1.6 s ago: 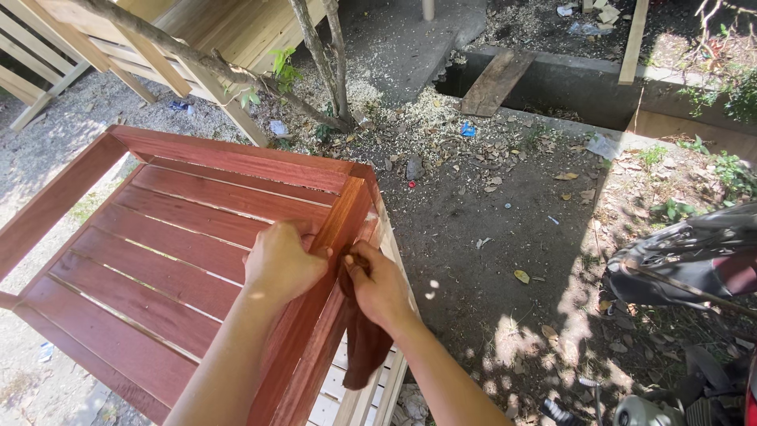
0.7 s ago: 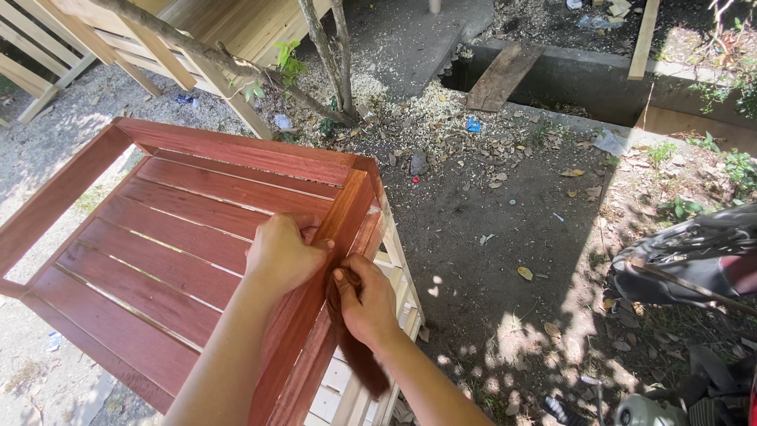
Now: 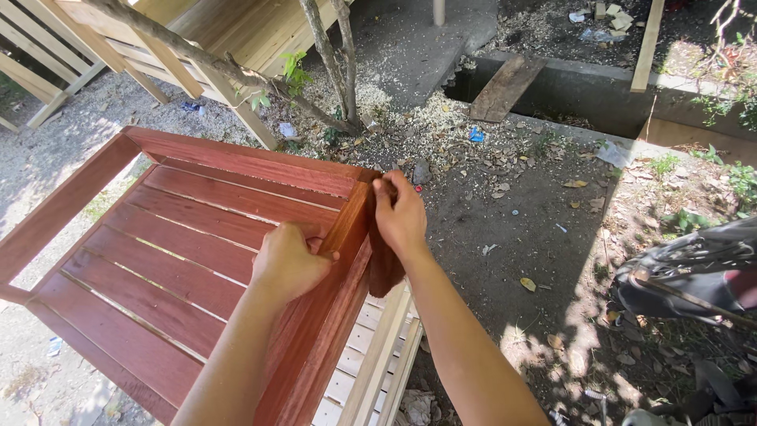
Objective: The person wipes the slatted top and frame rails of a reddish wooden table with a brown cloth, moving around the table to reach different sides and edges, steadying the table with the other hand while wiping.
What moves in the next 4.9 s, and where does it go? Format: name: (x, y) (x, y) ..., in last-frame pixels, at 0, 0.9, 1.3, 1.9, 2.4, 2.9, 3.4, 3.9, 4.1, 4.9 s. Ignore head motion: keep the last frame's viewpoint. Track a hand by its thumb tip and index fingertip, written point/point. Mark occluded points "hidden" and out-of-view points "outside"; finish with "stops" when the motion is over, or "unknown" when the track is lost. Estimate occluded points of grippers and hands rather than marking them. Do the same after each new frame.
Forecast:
brown wiping cloth: (383, 251) (398, 268) (393, 262) (392, 261) (403, 292) (361, 351) (389, 278) outside outside outside
left hand: (335, 259)/(322, 253) (330, 264)/(318, 238) (334, 265)/(316, 253) (337, 258)/(322, 247) (342, 250)/(320, 238) (339, 258)/(315, 246) (227, 391)/(196, 364) outside/(196, 419) outside/(211, 410) outside/(201, 415)
right hand: (377, 186)/(384, 184) (398, 219)/(402, 220) (395, 217)/(397, 221) (389, 215)/(390, 215) (370, 231)/(373, 216) (351, 282)/(355, 272) (376, 245)/(380, 231) (300, 422)/(296, 398) outside/(300, 415) (311, 423)/(289, 414)

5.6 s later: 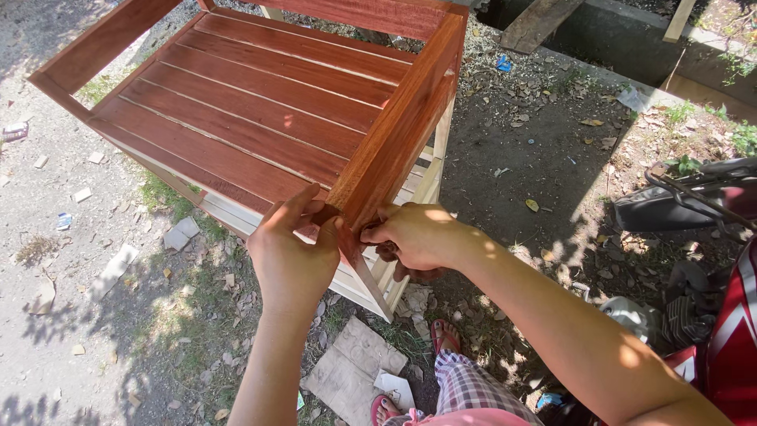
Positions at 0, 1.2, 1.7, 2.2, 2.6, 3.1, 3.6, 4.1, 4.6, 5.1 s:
brown wiping cloth: (402, 263) (405, 235) (417, 227) (436, 240) (407, 243) (401, 252) (401, 274) (393, 275) (377, 258) (392, 250)
left hand: (335, 221)/(317, 187) (403, 246)/(393, 226) (387, 241)/(381, 223) (390, 231)/(378, 221) (393, 242)/(398, 240) (395, 253)/(396, 256) (388, 268)/(390, 256) (390, 265)/(395, 258) (387, 262)/(394, 251) (407, 256)/(412, 249)
right hand: (409, 256)/(369, 246) (441, 231)/(417, 196) (461, 187)/(454, 196) (489, 224)/(477, 218) (398, 210)/(397, 176) (395, 212)/(379, 194) (377, 247)/(355, 229) (371, 243)/(366, 238) (383, 240)/(371, 233) (397, 228)/(370, 212)

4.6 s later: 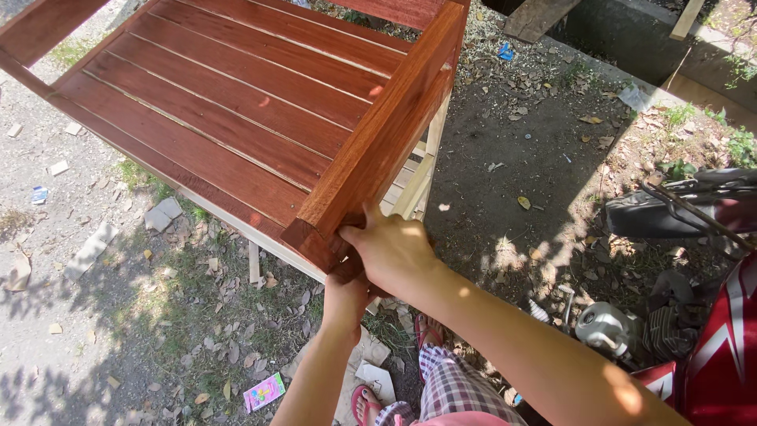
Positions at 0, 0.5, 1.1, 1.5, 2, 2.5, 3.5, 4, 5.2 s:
brown wiping cloth: (361, 263) (377, 255) (388, 248) (383, 239) (403, 225) (409, 218) (412, 203) (422, 212) (452, 168)
left hand: (371, 267)/(379, 255) (393, 260)/(398, 252) (386, 247)/(389, 239) (389, 249)/(389, 239) (400, 234)/(406, 224) (393, 226)/(396, 223) (396, 214)/(399, 212) (404, 220)/(408, 218) (395, 177)/(399, 169)
right hand: (367, 245)/(355, 236) (382, 234)/(355, 215) (393, 209)/(364, 198) (394, 214)/(367, 211) (406, 189)/(383, 178) (403, 165)/(389, 157) (414, 156)/(394, 145) (409, 153)/(391, 139) (412, 142)/(397, 136)

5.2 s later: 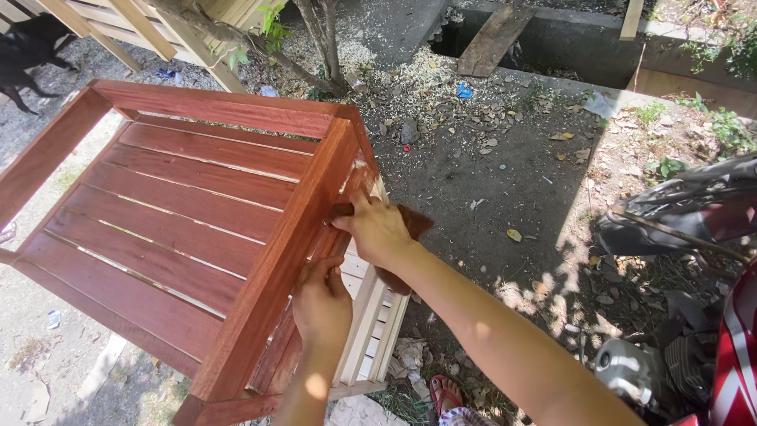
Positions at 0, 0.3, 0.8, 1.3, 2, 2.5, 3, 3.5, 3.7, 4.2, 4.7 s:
brown wiping cloth: (400, 239) (406, 232) (390, 247) (396, 243) (390, 224) (392, 202) (409, 234) (403, 222) (420, 208) (400, 216) (418, 197)
left hand: (335, 268)/(339, 258) (339, 271)/(339, 249) (335, 273)/(336, 246) (339, 269)/(336, 247) (339, 261)/(322, 228) (343, 259)/(330, 228) (346, 259)/(326, 218) (349, 263)/(323, 223) stops
right hand: (353, 223)/(338, 219) (352, 229)/(338, 225) (350, 249)/(332, 229) (351, 212)/(350, 208) (360, 226)/(345, 222) (362, 193)/(348, 189) (384, 188)/(356, 170) (392, 182)/(363, 164) (388, 183)/(361, 166) (380, 169)/(359, 157) (390, 168)/(364, 154)

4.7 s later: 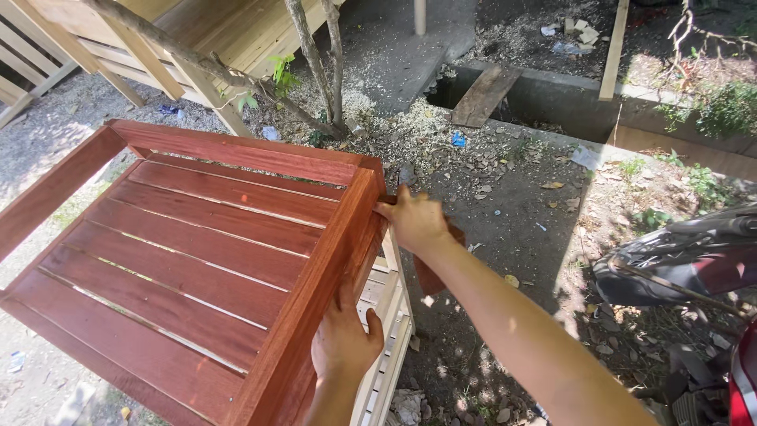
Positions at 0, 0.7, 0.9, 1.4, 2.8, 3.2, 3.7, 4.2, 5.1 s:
brown wiping cloth: (431, 248) (418, 276) (418, 259) (392, 332) outside outside outside outside outside
left hand: (369, 316)/(339, 274) (368, 314)/(341, 271) (369, 311)/(341, 269) (360, 308)/(344, 274) outside/(326, 423) outside/(314, 400) outside/(358, 392) (317, 403)/(315, 363) (341, 397)/(364, 372)
right hand: (404, 219)/(378, 204) (402, 245)/(381, 212) (408, 245)/(389, 210) (364, 313)/(344, 283) outside/(323, 403) outside/(342, 364) (399, 401)/(432, 319) (397, 398)/(405, 362) (380, 411)/(387, 336)

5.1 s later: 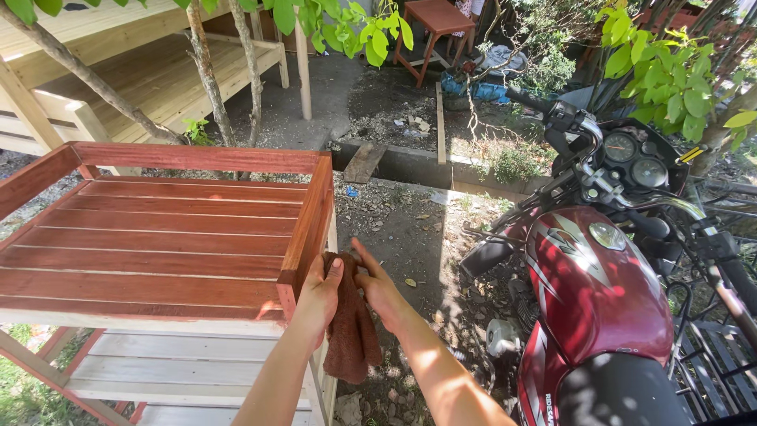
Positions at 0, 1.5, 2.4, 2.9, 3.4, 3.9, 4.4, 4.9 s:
brown wiping cloth: (348, 319) (368, 291) (360, 317) (380, 334) (333, 338) (309, 347) (317, 354) (325, 290)
left hand: (338, 259)/(344, 258) (349, 290)/(322, 285) (372, 280)/(372, 284) (359, 311)/(324, 300) (308, 338)/(306, 329) (285, 317)/(280, 317) (299, 326)/(283, 319) (300, 326)/(285, 322)
right hand: (357, 279)/(352, 242) (378, 244)/(366, 248) (420, 286)/(418, 287) (415, 299)/(386, 303) (336, 304)/(339, 293) (314, 309)/(316, 308) (307, 336)/(309, 330) (321, 263)/(323, 258)

